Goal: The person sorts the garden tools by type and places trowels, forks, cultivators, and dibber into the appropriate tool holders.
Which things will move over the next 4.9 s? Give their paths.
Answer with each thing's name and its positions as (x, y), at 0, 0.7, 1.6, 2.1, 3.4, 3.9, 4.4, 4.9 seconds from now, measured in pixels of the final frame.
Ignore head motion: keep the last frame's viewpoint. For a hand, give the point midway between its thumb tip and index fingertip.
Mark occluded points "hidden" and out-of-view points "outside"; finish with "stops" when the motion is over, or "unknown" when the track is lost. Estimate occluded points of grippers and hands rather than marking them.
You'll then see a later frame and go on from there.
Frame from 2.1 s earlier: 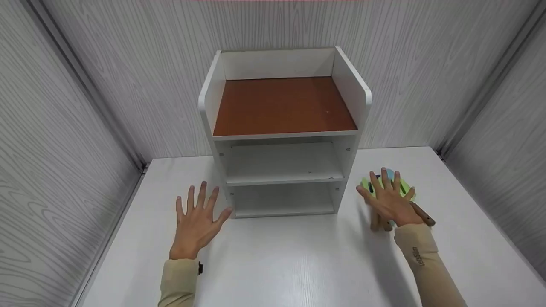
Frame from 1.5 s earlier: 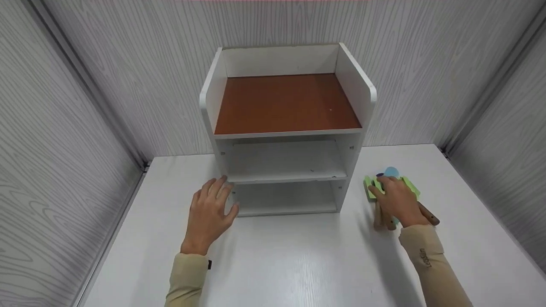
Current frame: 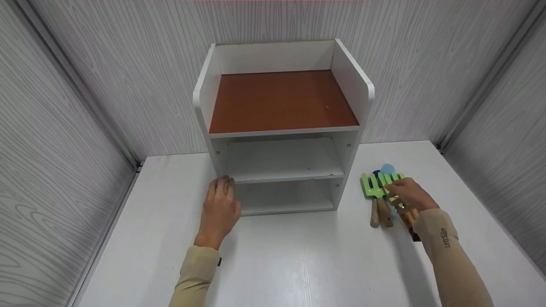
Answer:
right hand: (382, 184) (388, 185) (385, 187) (379, 192) (373, 203) (376, 203) (374, 203) (373, 197)

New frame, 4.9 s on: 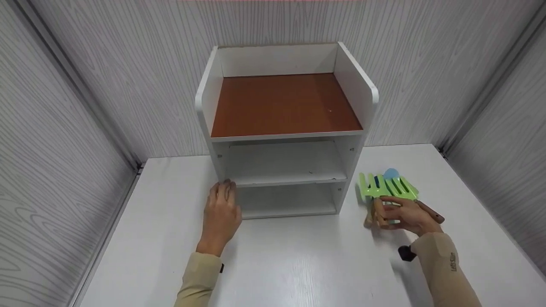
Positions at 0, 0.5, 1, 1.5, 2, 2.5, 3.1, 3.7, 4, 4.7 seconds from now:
green garden fork with wooden handle: (376, 198) (376, 195) (374, 191) (372, 188) (373, 185) (374, 183) (378, 183) (380, 183) (374, 183) (359, 181)
right hand: (376, 202) (375, 201) (373, 197) (372, 195) (371, 193) (372, 191) (376, 192) (376, 194) (371, 193) (357, 191)

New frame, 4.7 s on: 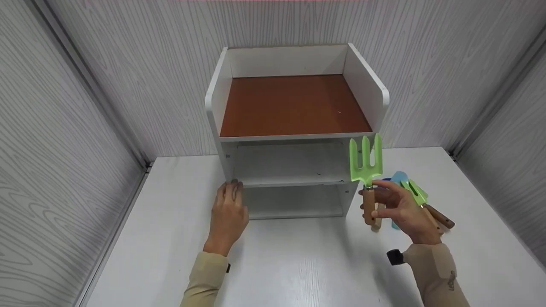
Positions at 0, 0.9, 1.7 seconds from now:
green garden fork with wooden handle: (368, 183) (345, 184) (330, 182)
right hand: (365, 194) (345, 195) (330, 193)

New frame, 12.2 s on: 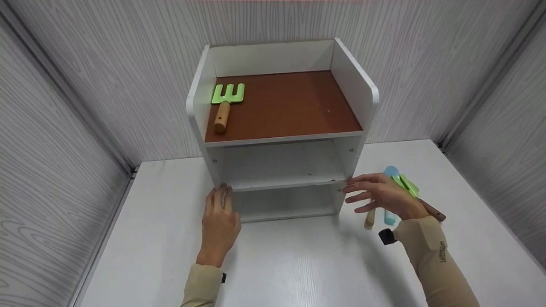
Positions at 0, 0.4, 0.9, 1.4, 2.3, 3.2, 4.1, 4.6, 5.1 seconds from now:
right hand: (345, 181) (359, 182) (371, 180) (382, 181) (398, 182) (412, 187) (418, 193) (424, 197) (419, 201)

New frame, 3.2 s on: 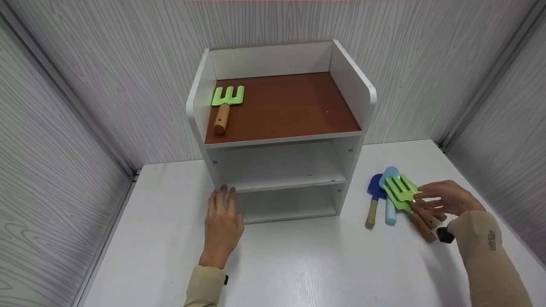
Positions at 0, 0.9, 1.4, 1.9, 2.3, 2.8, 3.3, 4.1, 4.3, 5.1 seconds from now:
right hand: (413, 186) (419, 192) (425, 197) (420, 201) (412, 205) (406, 210) (406, 209) (411, 208) (412, 210) (409, 206)

